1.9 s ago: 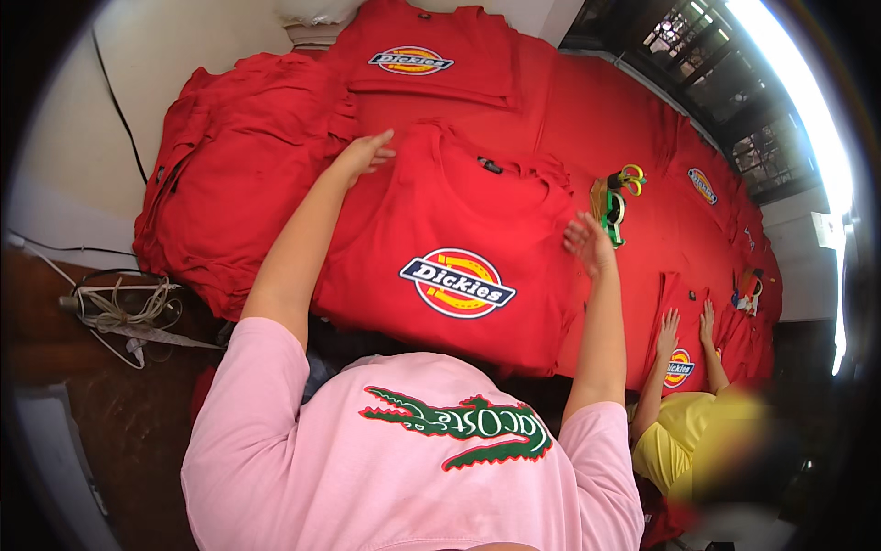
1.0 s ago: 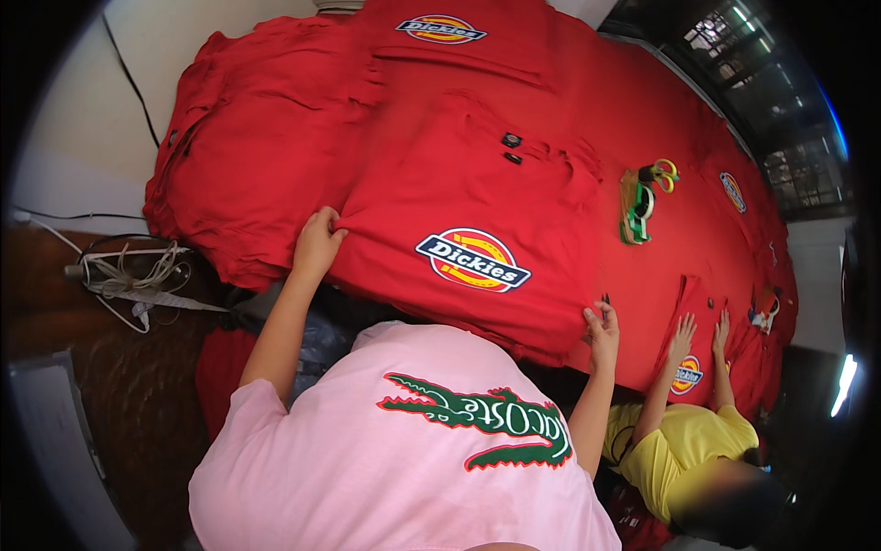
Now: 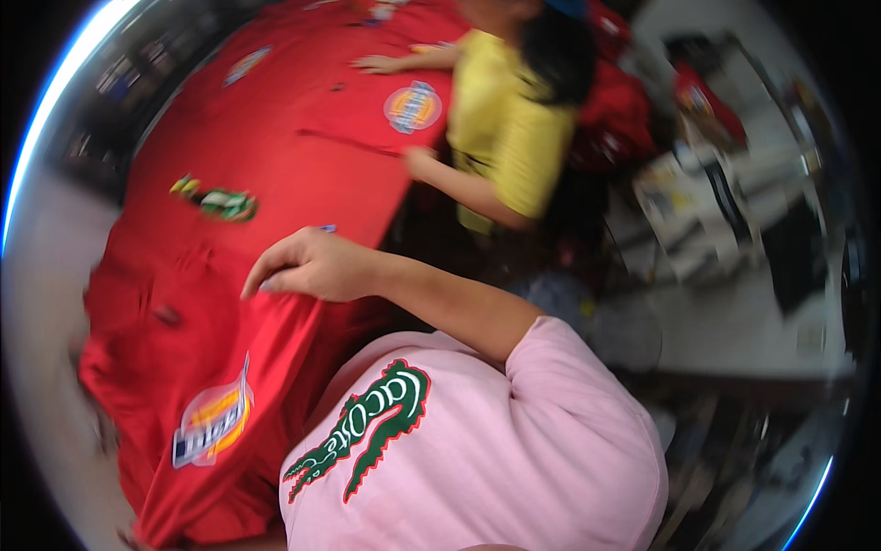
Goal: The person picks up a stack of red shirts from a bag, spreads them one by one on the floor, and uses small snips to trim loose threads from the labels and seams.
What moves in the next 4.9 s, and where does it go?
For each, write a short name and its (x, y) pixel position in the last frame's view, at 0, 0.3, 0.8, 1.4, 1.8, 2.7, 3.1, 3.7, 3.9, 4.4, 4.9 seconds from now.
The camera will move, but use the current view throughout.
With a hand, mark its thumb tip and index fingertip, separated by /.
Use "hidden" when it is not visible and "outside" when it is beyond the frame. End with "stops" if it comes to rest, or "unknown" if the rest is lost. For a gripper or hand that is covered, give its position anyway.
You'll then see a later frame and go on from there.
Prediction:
red Dickies logo shirt: (220, 399) (263, 338) (303, 364) (521, 456) (537, 393) (544, 399) (541, 410) (542, 403) (542, 403) (547, 402) (509, 401)
left hand: (168, 425)/(155, 413) (210, 299)/(204, 277) (247, 234)/(250, 207) (430, 333)/(453, 299) (491, 371)/(489, 365) (513, 401)/(504, 392) (520, 393)/(511, 383) (516, 406)/(507, 395) (519, 406)/(510, 393) (517, 409)/(506, 400) (469, 407)/(462, 400)
right hand: (265, 284)/(247, 287) (362, 285)/(338, 260) (409, 366)/(399, 352) (504, 387)/(505, 372) (636, 416)/(631, 403) (608, 462)/(615, 448) (607, 458)/(614, 445) (616, 477)/(620, 462) (616, 474)/(618, 461) (592, 463)/(584, 452) (608, 450)/(603, 432)

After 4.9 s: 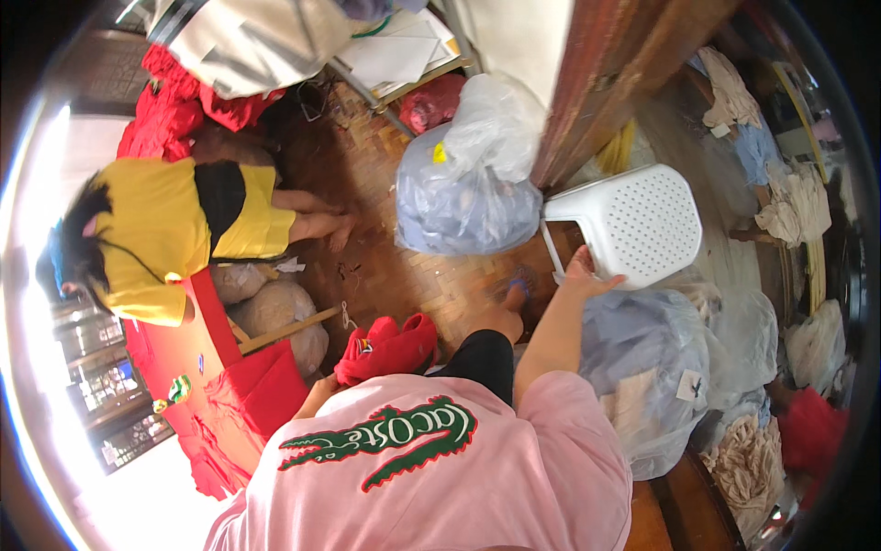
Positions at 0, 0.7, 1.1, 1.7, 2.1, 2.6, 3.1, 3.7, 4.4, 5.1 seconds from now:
red Dickies logo shirt: (387, 349) (315, 377) (346, 358) (352, 314) (301, 311) (349, 228) (418, 290) (460, 239) (438, 229) (405, 255)
white plastic stool: (628, 227) (606, 255) (622, 240) (617, 237) (617, 237) (617, 237) (625, 230) (610, 243) (568, 260) (547, 274)
clear plastic bag of light blue clothes: (465, 200) (465, 200) (465, 200) (465, 200) (465, 200) (465, 200) (465, 200) (466, 188) (481, 177) (451, 193)
left hand: (350, 386)/(351, 380) (305, 403)/(304, 397) (334, 392)/(328, 388) (319, 345)/(322, 340) (279, 317)/(274, 320) (348, 269)/(340, 261) (372, 284)/(367, 276) (520, 240)/(522, 238) (476, 197)/(476, 198) (386, 251)/(391, 246)
right hand: (626, 277)/(608, 253) (585, 326)/(572, 287) (611, 302)/(603, 266) (603, 264)/(588, 262) (587, 308)/(576, 305) (592, 360)/(581, 344) (610, 276)/(594, 255) (594, 280)/(589, 255) (523, 321)/(525, 296) (429, 303)/(430, 298)

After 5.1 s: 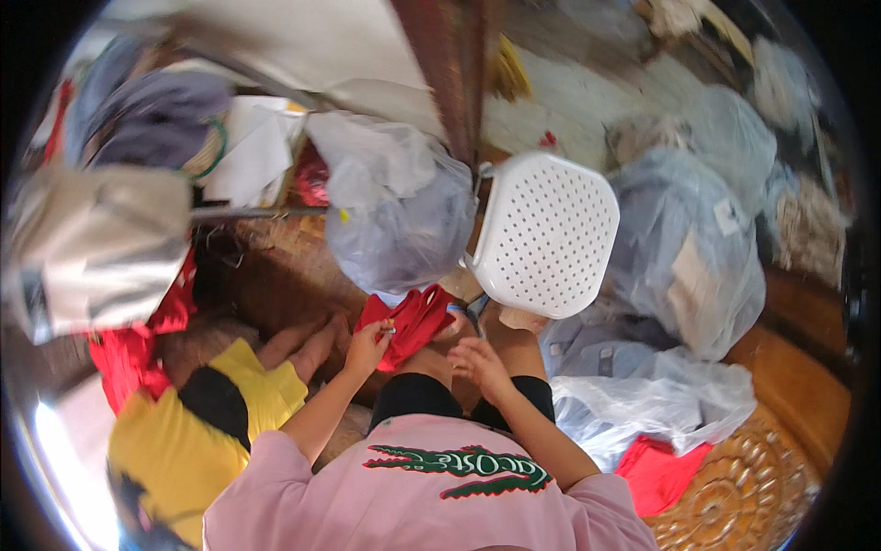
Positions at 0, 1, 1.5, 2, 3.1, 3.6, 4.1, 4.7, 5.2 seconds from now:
red Dickies logo shirt: (409, 321) outside outside outside outside outside outside outside outside
left hand: (390, 331)/(390, 323) outside outside outside outside outside outside outside outside
right hand: (465, 348)/(462, 340) (402, 505)/(376, 511) outside (325, 542)/(322, 534) outside (355, 548)/(367, 539) outside outside outside

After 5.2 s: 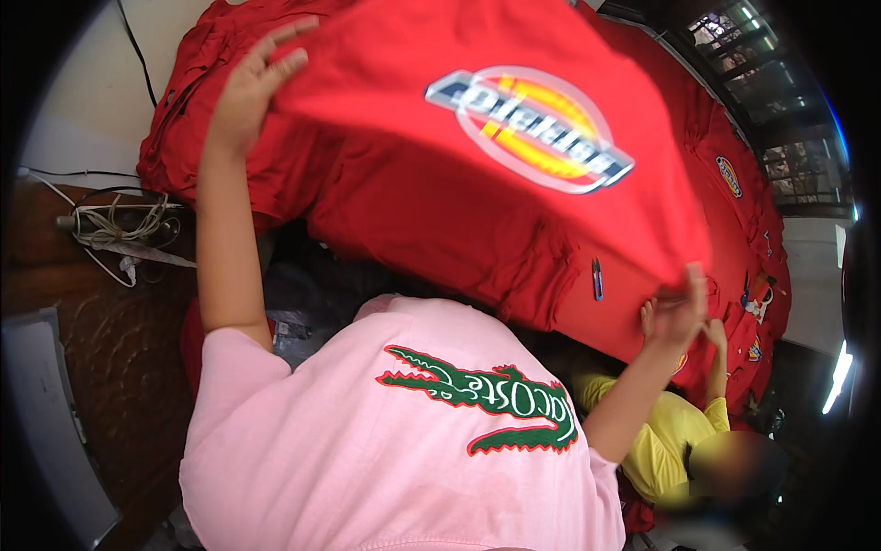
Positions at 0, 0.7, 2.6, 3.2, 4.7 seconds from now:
red Dickies logo shirt: (516, 117) (454, 214) (464, 188) stops
blue thread snips: (597, 278) hidden (598, 268) (554, 158) (538, 137)
left hand: (299, 57)/(307, 30) (376, 184)/(371, 159) (475, 106)/(477, 100) (502, 131)/(496, 133) (498, 116)/(500, 124)
right hand: (692, 271)/(693, 263) (581, 243)/(578, 243) (601, 273)/(615, 265) (551, 164)/(555, 165) (531, 148)/(539, 147)

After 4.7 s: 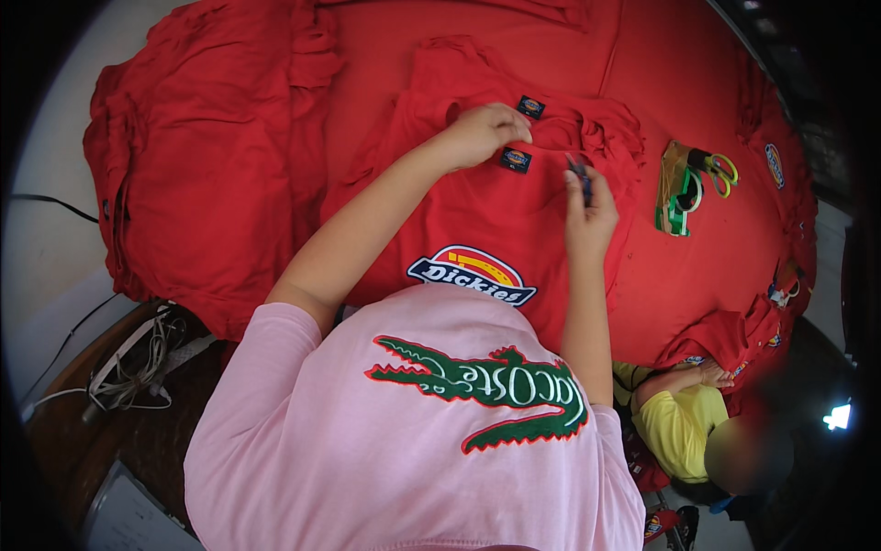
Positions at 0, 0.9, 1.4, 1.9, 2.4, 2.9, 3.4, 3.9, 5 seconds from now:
red Dickies logo shirt: (482, 234) (480, 250) (509, 393) (550, 142) outside outside stops
plain red shirt: (537, 107) (537, 107) (537, 107) (537, 107) (537, 107) (537, 107) (493, 211) (487, 212) (482, 279)
blue thread snips: (580, 179) (631, 309) (631, 309) (631, 309) (631, 309) (631, 302) (631, 295) (605, 295) (615, 349)
left hand: (521, 129)/(524, 137) (334, 274)/(313, 261) (256, 331)/(254, 322) outside unknown
right hand: (567, 178)/(577, 171) (570, 336)/(574, 336) (669, 393)/(669, 377) unknown

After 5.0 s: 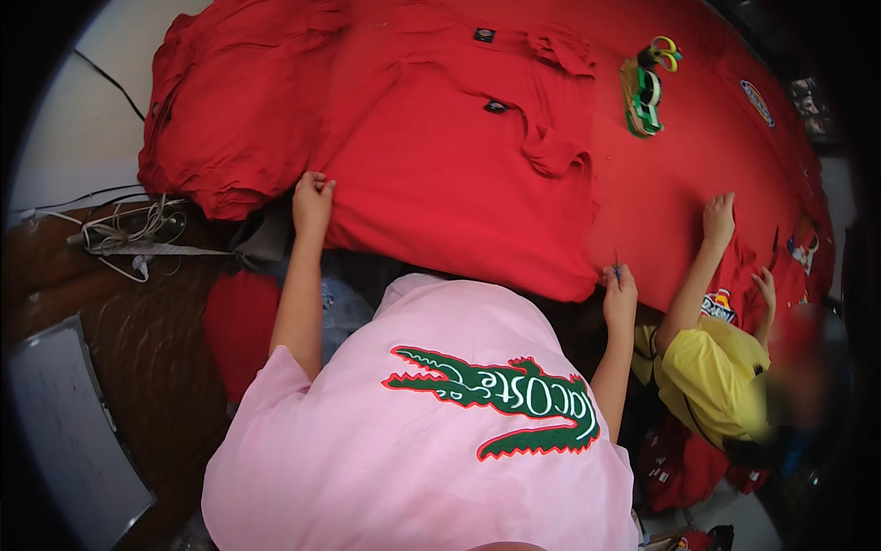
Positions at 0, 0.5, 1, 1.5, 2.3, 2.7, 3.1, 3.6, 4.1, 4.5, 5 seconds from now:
plain red shirt: (461, 193) (462, 189) (479, 173) (479, 173) (466, 184) (463, 182) (306, 256) (217, 357) (221, 327) (239, 338) (267, 338)
blue thread snips: (618, 271) (536, 170) (626, 158) (620, 179) (616, 182) (616, 182) (616, 182) (616, 182) hidden hidden hidden
left hand: (331, 181)/(322, 180) (452, 169)/(460, 128) (440, 96)/(435, 62) (377, 138)/(372, 117) (346, 207)/(326, 197) (346, 202)/(351, 200) (156, 269)/(154, 241) (155, 427)/(142, 420) (137, 387)/(130, 376) (191, 358)/(144, 317) (235, 334)/(222, 305)
right hand: (610, 266)/(607, 269) (559, 185)/(541, 166) (618, 156)/(614, 150) (617, 191)/(632, 180) (577, 287)/(580, 286) (585, 287)/(592, 284) (753, 264)/(768, 223) (703, 125)/(678, 32) (168, 135)/(170, 131) (183, 338)/(165, 314) (202, 364)/(190, 353)

